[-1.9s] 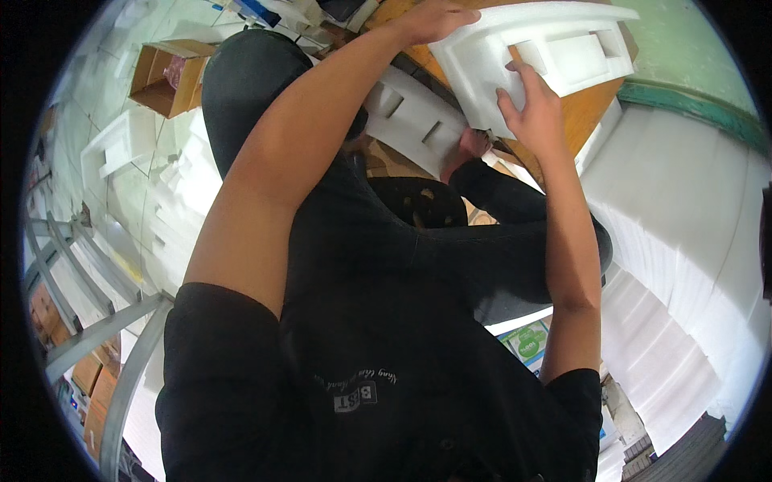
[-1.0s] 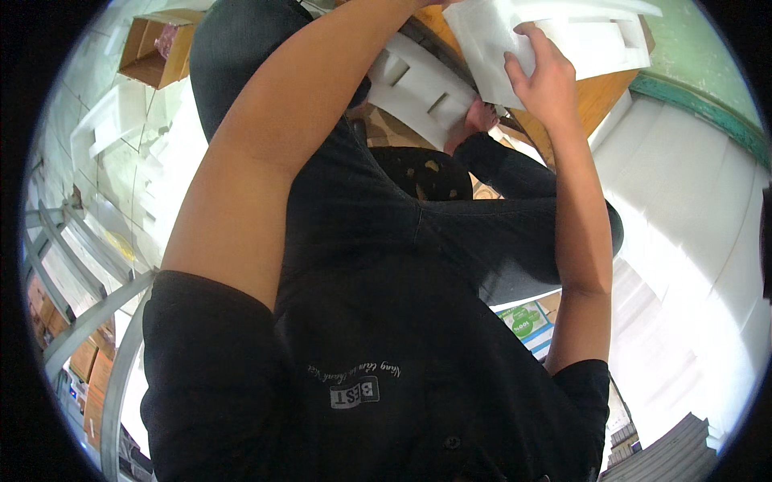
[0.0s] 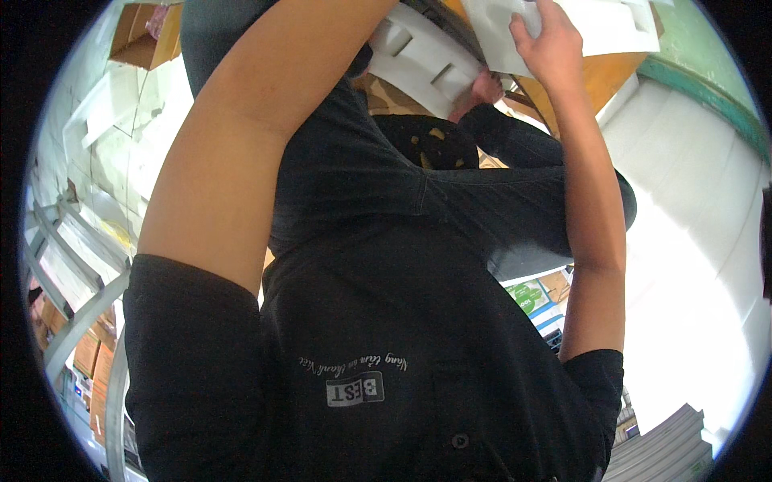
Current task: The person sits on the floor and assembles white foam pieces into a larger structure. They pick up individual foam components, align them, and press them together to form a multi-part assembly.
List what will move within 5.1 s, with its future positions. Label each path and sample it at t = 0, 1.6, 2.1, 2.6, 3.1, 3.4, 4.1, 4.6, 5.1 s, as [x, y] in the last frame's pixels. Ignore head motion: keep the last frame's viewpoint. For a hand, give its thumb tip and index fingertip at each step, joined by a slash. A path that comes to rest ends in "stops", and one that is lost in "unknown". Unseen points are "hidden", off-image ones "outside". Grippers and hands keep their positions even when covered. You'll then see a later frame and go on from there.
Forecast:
white foam frame assembly with cutouts: [577, 17] [562, 0] [570, 6] [573, 6] [570, 3] [570, 5] [576, 5] [585, 1] [596, 7]
left hand: outside outside outside [537, 3]/outside [539, 5]/outside [542, 5]/outside outside [549, 6]/outside [549, 6]/outside
right hand: [523, 20]/outside [575, 2]/outside unknown

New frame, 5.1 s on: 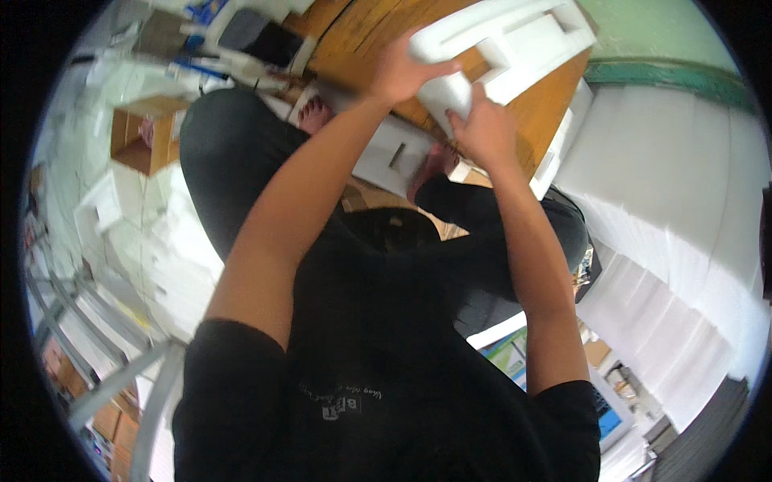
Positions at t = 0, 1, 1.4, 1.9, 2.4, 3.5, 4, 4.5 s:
white foam frame assembly with cutouts: [507, 48] [522, 38] [514, 37] [520, 34] stops
left hand: [460, 70]/[433, 34] [445, 65]/[423, 34] stops

